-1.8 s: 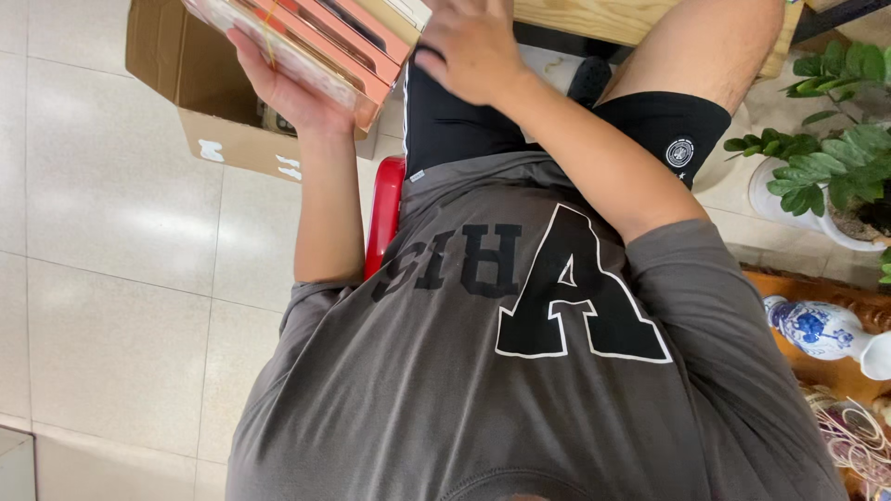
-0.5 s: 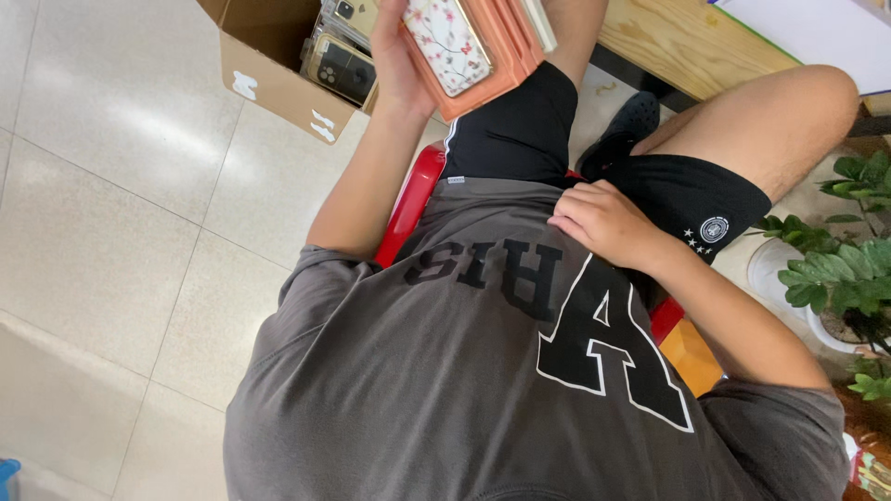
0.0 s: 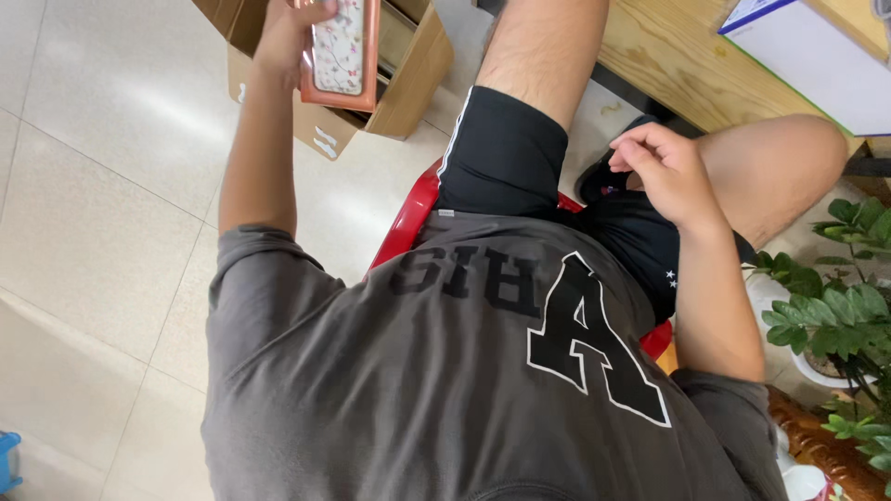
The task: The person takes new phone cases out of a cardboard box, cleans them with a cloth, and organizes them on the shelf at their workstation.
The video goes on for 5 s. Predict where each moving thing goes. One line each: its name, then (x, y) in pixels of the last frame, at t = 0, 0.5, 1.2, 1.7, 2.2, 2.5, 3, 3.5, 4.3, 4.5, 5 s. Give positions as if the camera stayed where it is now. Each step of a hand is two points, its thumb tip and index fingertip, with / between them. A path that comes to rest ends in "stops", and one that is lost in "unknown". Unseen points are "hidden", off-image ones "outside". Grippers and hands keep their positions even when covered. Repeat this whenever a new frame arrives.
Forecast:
stack of orange phone case packages: (341, 49) (365, 43) (374, 51) stops
left hand: (340, 10)/outside (373, 29)/outside (390, 33)/outside (463, 20)/(471, 16) (555, 223)/(549, 223) (540, 233)/(536, 233) (625, 280)/(644, 267) outside outside outside outside
right hand: (627, 151)/(616, 156) (612, 137)/(600, 139) (578, 184)/(570, 183) (676, 190)/(673, 204) (626, 268)/(627, 267) (616, 276)/(610, 279) (662, 125)/(662, 115) (634, 84)/(627, 90) (601, 108)/(600, 98) stops

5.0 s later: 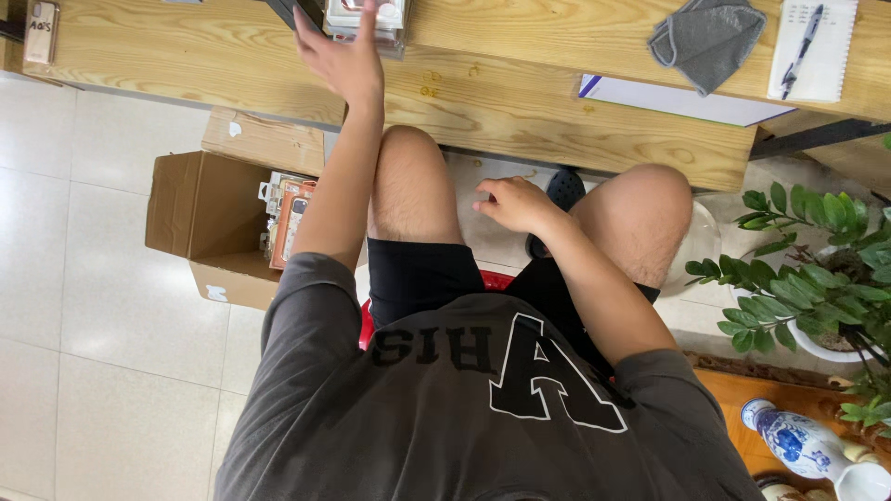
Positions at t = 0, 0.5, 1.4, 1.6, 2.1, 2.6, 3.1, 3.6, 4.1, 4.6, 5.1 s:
brown phone case in white box: (366, 8) (358, 7) (563, 34) (574, 45) (538, 62) (543, 75) (534, 88) (510, 97) (495, 83) (494, 93) (492, 80)
gray cleaning cloth: (706, 43) (706, 43) (706, 43) (706, 43) (706, 43) (706, 43) (706, 43) (706, 43) (706, 43) (706, 43) (696, 58)
left hand: outside/(284, 3) (395, 34)/outside (532, 114)/(477, 46) (509, 37)/(536, 28) (488, 64)/(515, 58) (489, 82)/(514, 73) (496, 104)/(523, 54) (468, 94)/(506, 100) (443, 74)/(529, 55) (438, 87)/(531, 59) (440, 81)/(528, 48)
right hand: (477, 210)/(479, 199) (481, 211)/(482, 198) (607, 56)/(589, 38) (611, 80)/(597, 65) (576, 91)/(564, 74) (579, 103)/(568, 86) (568, 102)/(547, 92) (551, 108)/(549, 132) (578, 100)/(590, 121) (584, 121)/(602, 126) (753, 44)/(779, 21)

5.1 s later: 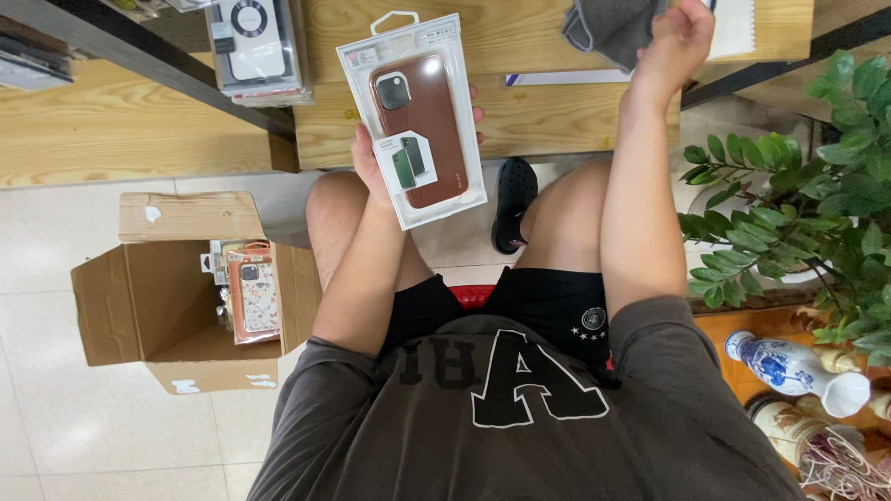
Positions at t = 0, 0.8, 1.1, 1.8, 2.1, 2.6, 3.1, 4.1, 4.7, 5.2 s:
brown phone case in white box: (416, 122) (427, 127) (430, 125) (441, 127) (439, 131) (445, 125) (455, 174) (373, 109) (436, 122) (405, 116)
gray cleaning cloth: (613, 28) (609, 26) (601, 21) (639, 40) (584, 91) (530, 110) (491, 97) (409, 184) (450, 75) (425, 130)
left hand: (361, 137)/(445, 78) (380, 138)/(437, 82) (382, 135)/(442, 83) (394, 137)/(453, 77) (399, 147)/(472, 91) (421, 128)/(456, 104) (459, 173)/(483, 135) (330, 114)/(395, 84) (450, 138)/(431, 87) (398, 127)/(384, 78)
right hand: (666, 16)/outside outside outside (681, 25)/(696, 27) (611, 75)/(622, 44) (537, 111)/(552, 84) (458, 184)/(452, 131) (400, 250)/(382, 229) (447, 137)/(442, 87) (424, 179)/(417, 142)

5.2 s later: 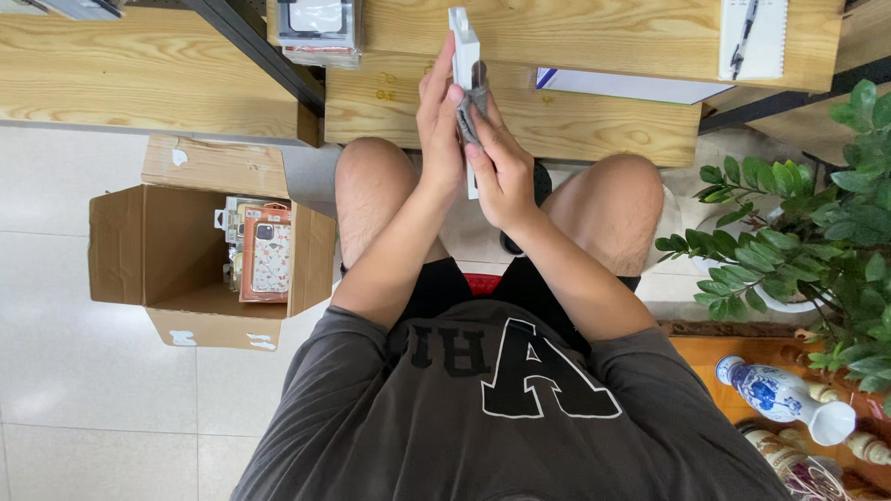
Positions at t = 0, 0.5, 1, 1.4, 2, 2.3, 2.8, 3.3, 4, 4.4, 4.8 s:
brown phone case in white box: (466, 86) (422, 81) (395, 84) (485, 121) (498, 143) (497, 142) (493, 139) (470, 105) (490, 175) (467, 183) (423, 170)
gray cleaning cloth: (475, 109) (446, 142) (465, 154) (527, 60) (547, 64) (545, 65) (528, 60) (482, 176) (636, 164) (504, 154) (496, 214)
left hand: (459, 94)/(450, 48) (410, 61)/(407, 40) (338, 51)/(397, 54) (456, 98)/(499, 76) (473, 135)/(528, 95) (474, 126)/(529, 89) (459, 111)/(517, 88) (414, 77)/(502, 69) (437, 161)/(500, 137) (411, 175)/(479, 140) (354, 161)/(441, 116)
right hand: (474, 151)/(473, 113) (450, 178)/(441, 152) (488, 168)/(480, 143) (513, 144)/(512, 95) (535, 117)/(556, 58) (532, 117)/(554, 64) (518, 108)/(530, 58) (454, 231)/(436, 214) (667, 207)/(659, 149) (487, 223)/(485, 182) (502, 259)/(494, 234)

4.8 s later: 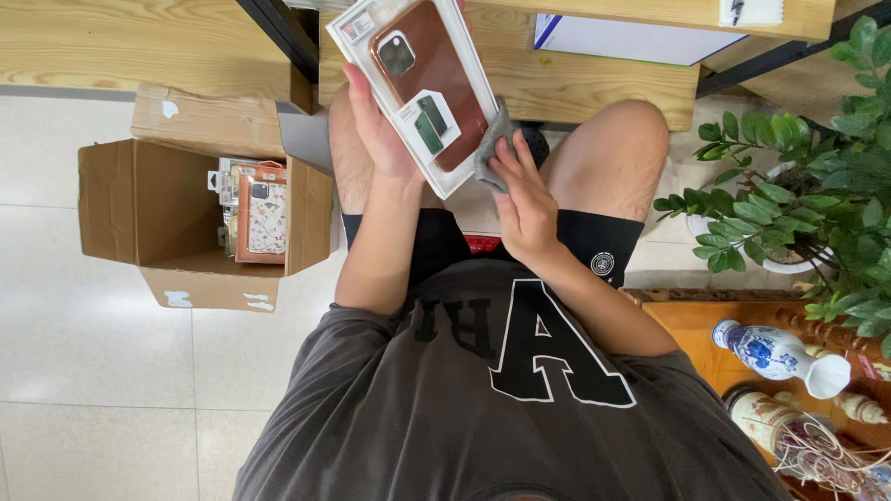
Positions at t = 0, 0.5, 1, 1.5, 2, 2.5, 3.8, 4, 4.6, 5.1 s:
brown phone case in white box: (420, 84) (481, 108) (441, 98) (488, 120) (408, 85) (408, 85) (429, 111) (422, 110) (520, 108) (531, 135)
gray cleaning cloth: (494, 146) (590, 63) (521, 118) (550, 23) (506, 144) (507, 149) (479, 148) (529, 101) (616, 91) (591, 72)
left hand: (350, 72)/(439, 23) (425, 80)/(461, 56) (373, 88)/(398, 53) (444, 111)/(463, 74) (332, 76)/(352, 33) (332, 93)/(401, 24) (362, 112)/(441, 73) (356, 118)/(415, 70) (531, 203)/(516, 80) (549, 191)/(533, 96)
right hand: (501, 194)/(492, 167) (619, 80)/(603, 43) (527, 158)/(522, 120) (562, 72)/(548, 34) (519, 153)/(505, 140) (529, 151)/(533, 177) (471, 203)/(466, 174) (523, 147)/(537, 107) (660, 120)/(636, 95) (619, 121)/(594, 84)

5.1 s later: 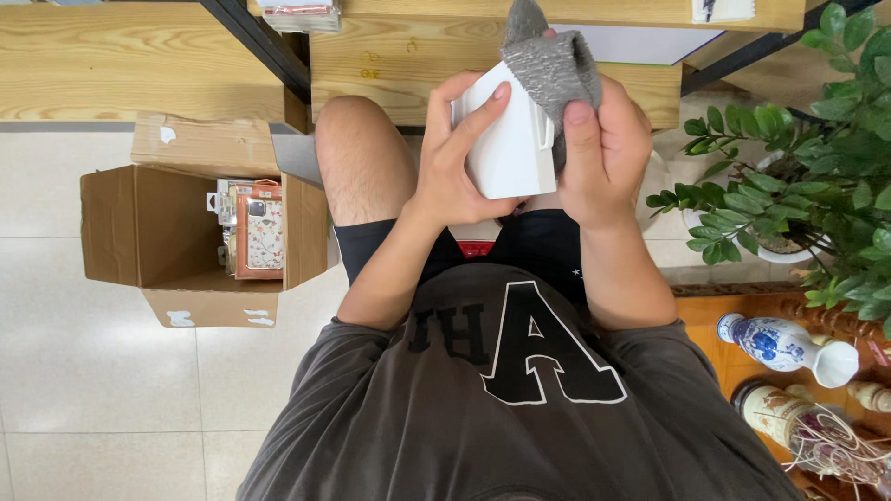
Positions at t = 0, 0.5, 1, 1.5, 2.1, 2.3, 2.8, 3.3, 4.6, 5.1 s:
brown phone case in white box: (504, 135) (518, 153) (494, 122) (478, 105) (452, 90) (458, 97) (483, 107) (448, 99) (510, 154) (513, 151)
gray cleaning cloth: (551, 70) (558, 72) (587, 93) (579, 106) (554, 120) (552, 128) (609, 99) (534, 114) (603, 135) (594, 142)
left hand: (528, 189)/(501, 96) (533, 200)/(524, 117) (530, 163)/(502, 98) (517, 136)/(487, 78) (504, 123)/(464, 62) (510, 127)/(475, 65) (520, 131)/(503, 82) (506, 127)/(473, 81) (534, 211)/(519, 125) (531, 213)/(523, 121)
right hand: (580, 113)/(557, 81) (594, 105)/(571, 61) (606, 122)/(584, 91) (599, 126)/(579, 99) (573, 133)/(558, 143) (568, 139)/(561, 109) (635, 118)/(627, 93) (546, 143)/(540, 115) (601, 151)/(580, 153) (594, 147)/(602, 143)

